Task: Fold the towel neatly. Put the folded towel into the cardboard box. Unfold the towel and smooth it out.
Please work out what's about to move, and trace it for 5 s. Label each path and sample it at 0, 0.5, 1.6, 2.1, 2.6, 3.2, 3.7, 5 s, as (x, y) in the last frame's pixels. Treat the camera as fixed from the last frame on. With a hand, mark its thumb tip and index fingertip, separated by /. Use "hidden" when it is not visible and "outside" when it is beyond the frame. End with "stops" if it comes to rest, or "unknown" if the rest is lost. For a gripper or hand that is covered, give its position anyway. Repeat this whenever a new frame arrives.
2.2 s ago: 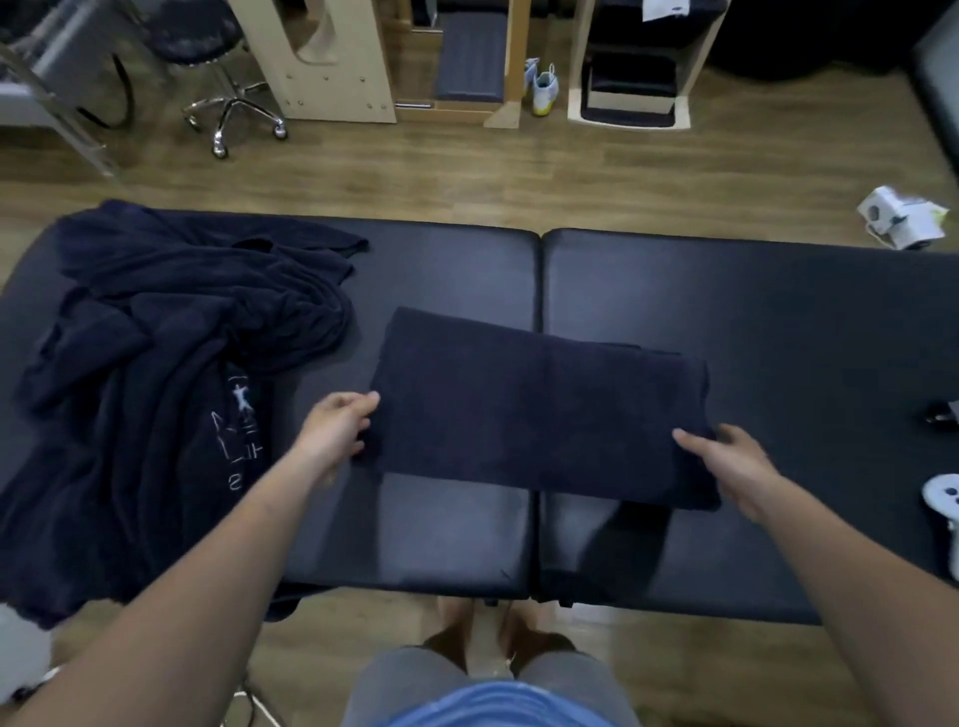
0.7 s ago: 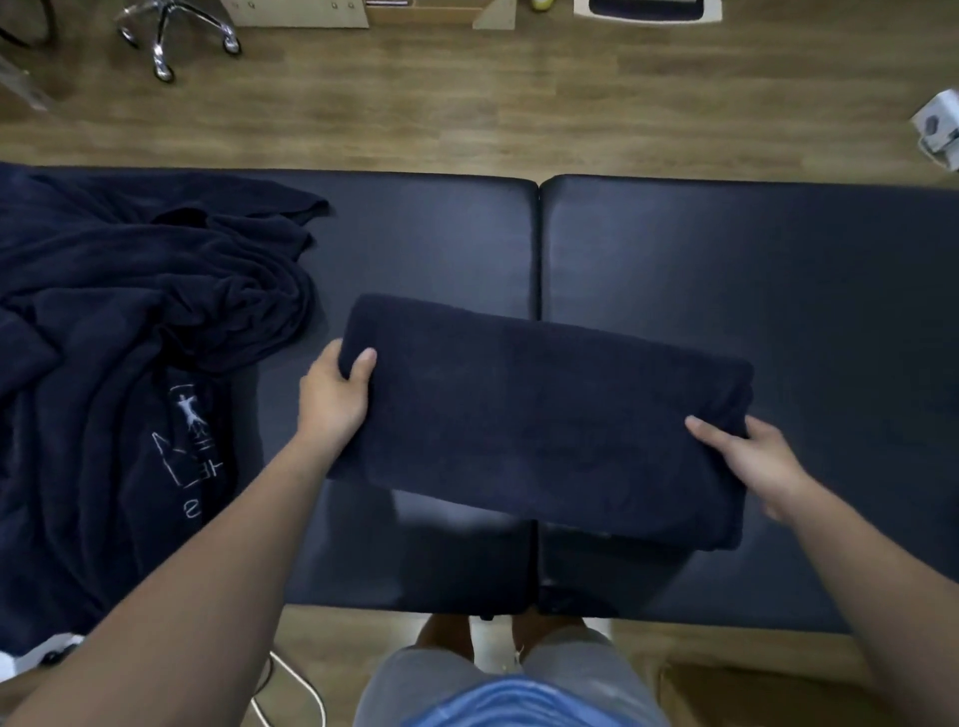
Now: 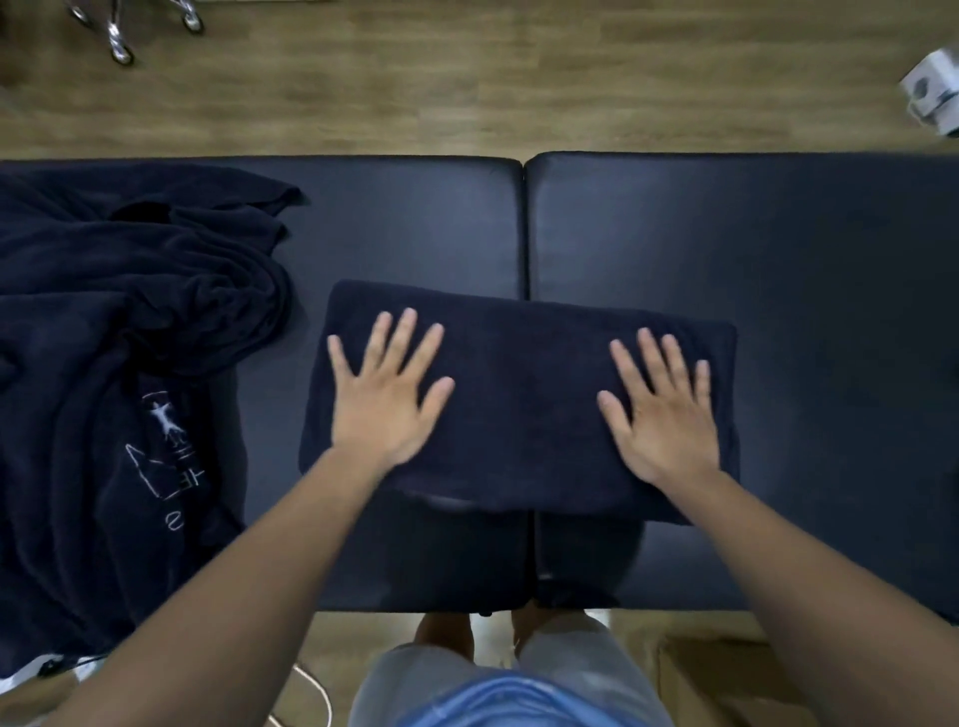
folded navy towel: (524, 402) (528, 423) outside outside outside outside outside hidden
left hand: (443, 379)/(430, 329) (388, 397)/(352, 381) outside outside outside outside outside outside
right hand: (610, 393)/(624, 345) (657, 444)/(681, 445) outside outside outside outside outside outside

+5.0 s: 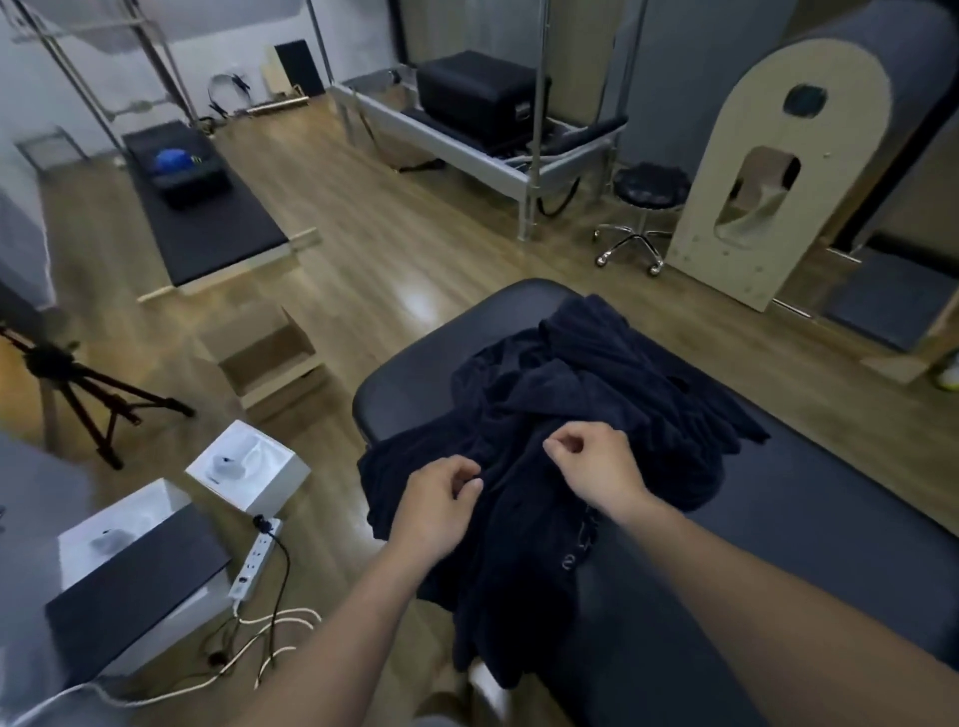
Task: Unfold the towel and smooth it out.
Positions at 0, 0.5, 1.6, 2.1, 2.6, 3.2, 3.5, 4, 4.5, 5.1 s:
navy towel with white logo: (517, 502) (512, 470) outside hidden hidden outside outside outside outside outside
left hand: (478, 479)/(482, 470) (510, 408)/(513, 402) unknown
right hand: (547, 441)/(542, 453) (559, 386)/(560, 390) (850, 479)/(837, 459) unknown

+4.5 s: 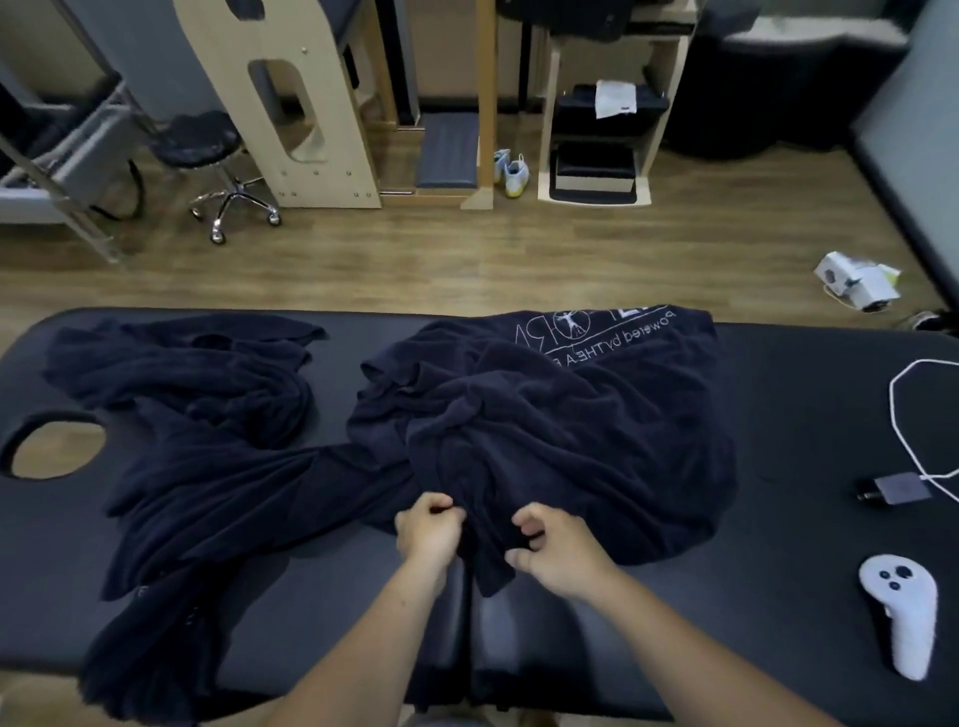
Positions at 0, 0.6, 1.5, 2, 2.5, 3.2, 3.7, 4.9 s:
navy towel with white logo: (509, 442) (517, 439) hidden hidden hidden (581, 432) (600, 449) (576, 463)
left hand: (462, 512)/(462, 504) (516, 410)/(486, 373) unknown
right hand: (504, 554)/(509, 519) (626, 432)/(598, 418) unknown

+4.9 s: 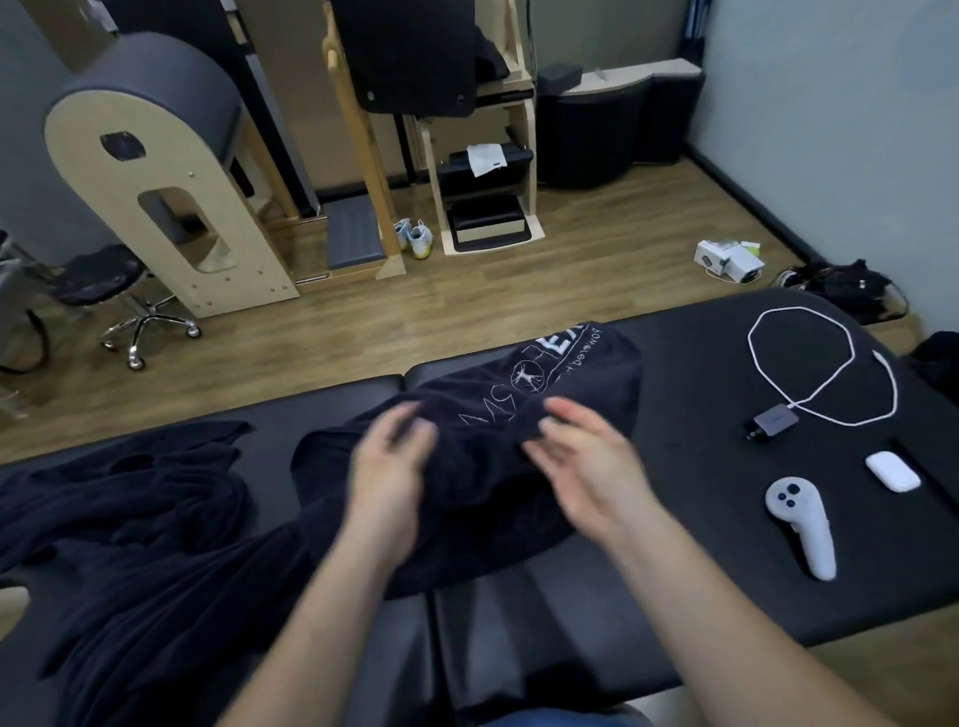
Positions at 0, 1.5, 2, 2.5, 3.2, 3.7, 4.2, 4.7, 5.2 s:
navy towel with white logo: (472, 472) (454, 492) (455, 482) (442, 463) (441, 460) (473, 495) (482, 503) (482, 522) (409, 415)
left hand: (435, 420)/(425, 403) (442, 467)/(438, 478) (486, 524)/(471, 548) (503, 542)/(513, 505) (474, 486)/(500, 486) (509, 447)/(513, 431) (503, 436)/(503, 423) (518, 441)/(513, 424) outside
right hand: (534, 433)/(537, 406) (576, 455)/(534, 477) (579, 412)/(560, 433) (540, 505)/(548, 497) (551, 401)/(536, 382) (524, 428)/(517, 412) (509, 408)/(490, 408) (533, 449)/(493, 438) (621, 351)/(597, 351)

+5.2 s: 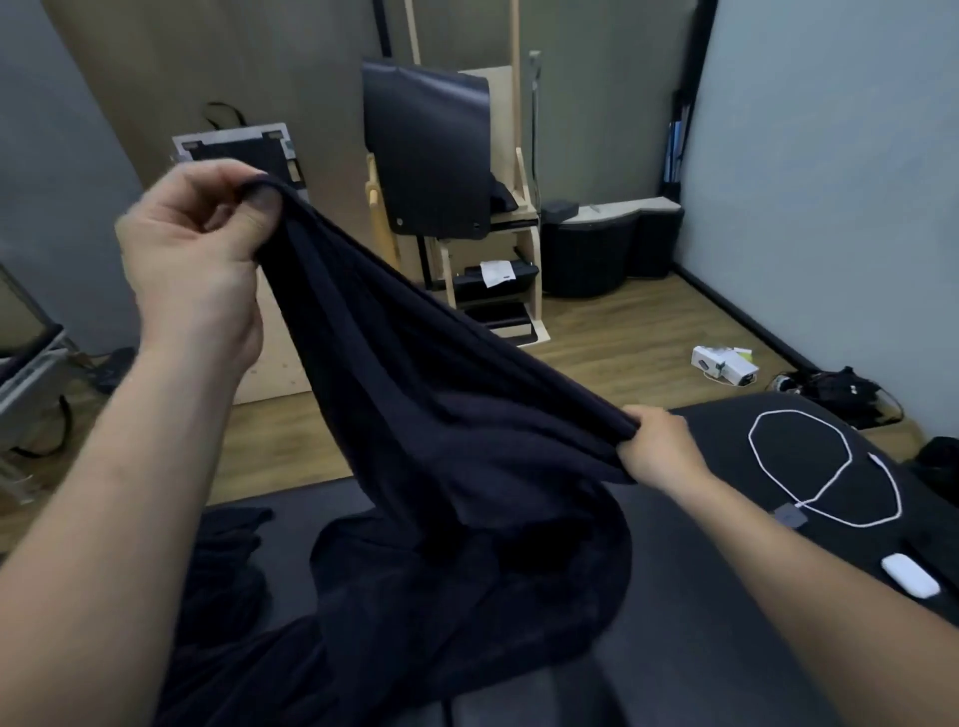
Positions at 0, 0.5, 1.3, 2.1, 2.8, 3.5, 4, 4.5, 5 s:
navy towel with white logo: (457, 495) (377, 339) (414, 93) (551, 38) (580, 157) (464, 316) (501, 243) (506, 167) (443, 246)
left hand: (282, 197)/(267, 177) outside outside outside (492, 104)/(494, 122) outside (443, 198)/(424, 145) outside outside
right hand: (633, 445)/(612, 445) (624, 224)/(574, 208) outside outside outside (412, 24)/outside outside outside outside

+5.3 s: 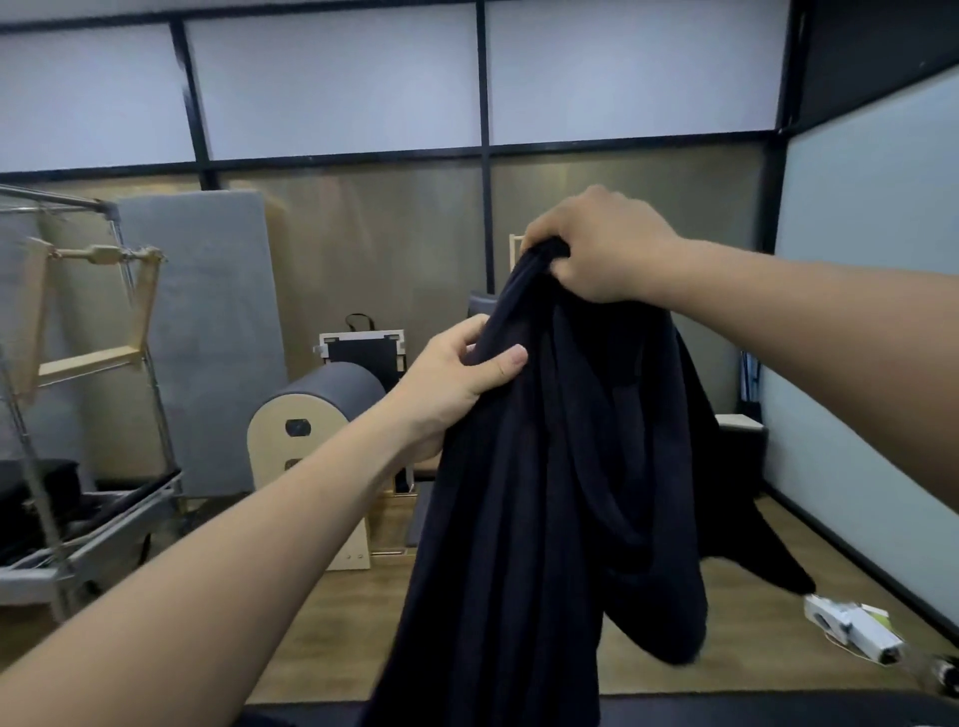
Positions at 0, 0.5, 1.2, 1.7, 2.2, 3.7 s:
navy towel with white logo: (547, 495) (499, 436) (612, 423) (564, 445) (547, 457) (484, 532)
left hand: (520, 354)/(522, 339) (460, 189)/(453, 201) (554, 397)/(569, 381) (474, 334)/(471, 302) (420, 326)/(430, 323) (485, 346)/(513, 337)
right hand: (551, 253)/(509, 247) (601, 183)/(562, 175) (612, 153)/(570, 144) (641, 168)/(599, 160) (607, 268)/(605, 258) (499, 387)/(514, 369)

